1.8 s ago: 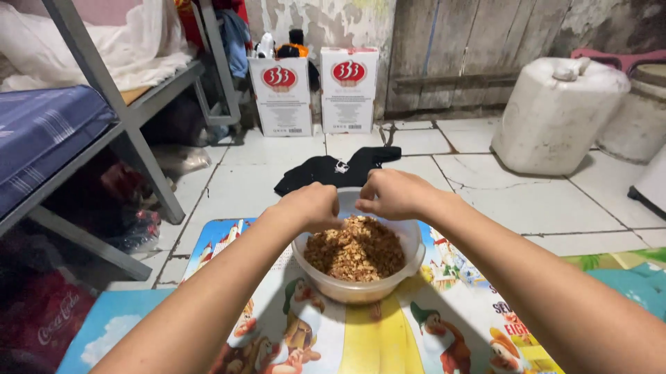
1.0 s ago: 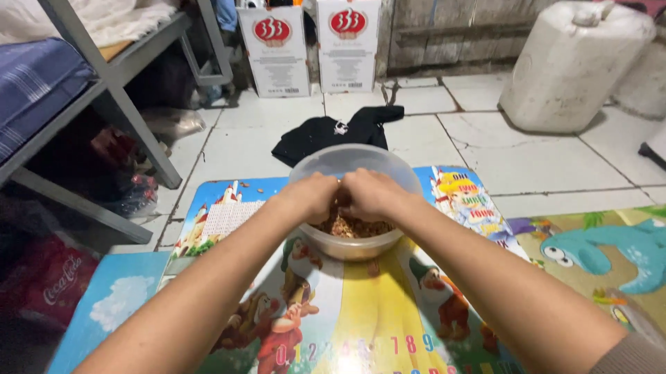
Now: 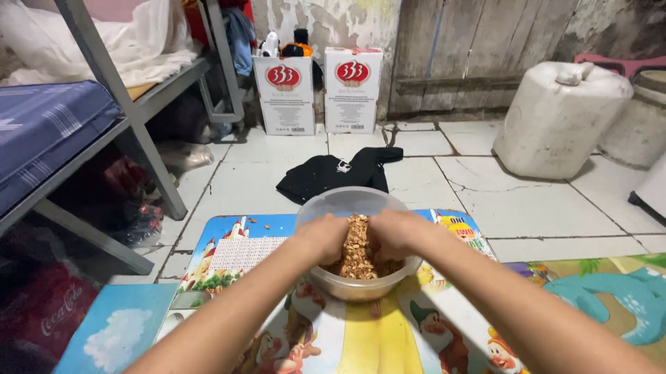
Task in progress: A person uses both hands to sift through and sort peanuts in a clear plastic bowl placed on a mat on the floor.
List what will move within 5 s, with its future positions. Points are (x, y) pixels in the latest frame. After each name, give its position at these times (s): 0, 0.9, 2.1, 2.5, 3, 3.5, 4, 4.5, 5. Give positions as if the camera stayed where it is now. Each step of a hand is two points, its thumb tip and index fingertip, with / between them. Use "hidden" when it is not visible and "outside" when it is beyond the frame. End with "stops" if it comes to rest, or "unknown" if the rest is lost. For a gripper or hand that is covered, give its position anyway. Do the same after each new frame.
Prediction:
left hand: (336, 252)/(338, 246) (342, 262)/(342, 259) (342, 234)/(351, 239) (346, 235)/(347, 239) (338, 244)/(340, 242) (346, 248)/(338, 247) (343, 252)/(341, 248) (347, 244)/(338, 245) (339, 237)/(334, 239)
right hand: (376, 259)/(372, 249) (378, 250)/(370, 244) (369, 250)/(369, 244) (370, 254)/(369, 249) (378, 245)/(376, 243) (375, 247)/(372, 244) (357, 239)/(370, 235) (353, 232)/(373, 243) (377, 242)/(377, 236)

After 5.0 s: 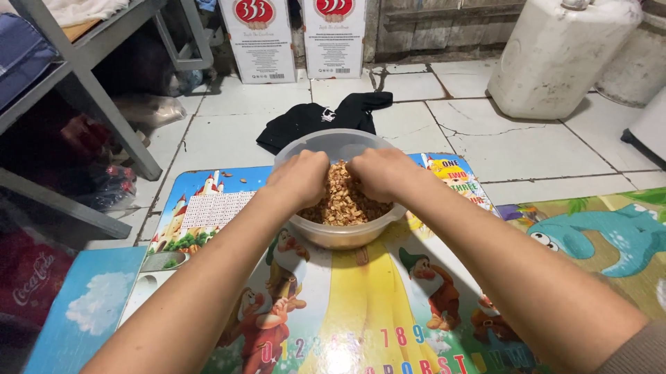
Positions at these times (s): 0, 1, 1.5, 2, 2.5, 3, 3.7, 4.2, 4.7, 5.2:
left hand: (320, 180)/(314, 183) (316, 184)/(318, 177) (313, 180)/(315, 182) (315, 178)/(319, 180) (320, 188)/(323, 185) (333, 202)/(326, 194) (332, 218)/(330, 207) (335, 193)/(334, 195) stops
right hand: (362, 184)/(362, 178) (350, 183)/(351, 173) (353, 180)/(355, 178) (353, 171)/(353, 171) (359, 181)/(357, 178) (361, 196)/(356, 188) (340, 214)/(337, 203) (342, 197)/(345, 188) (337, 200)/(348, 192) (337, 200)/(339, 195)

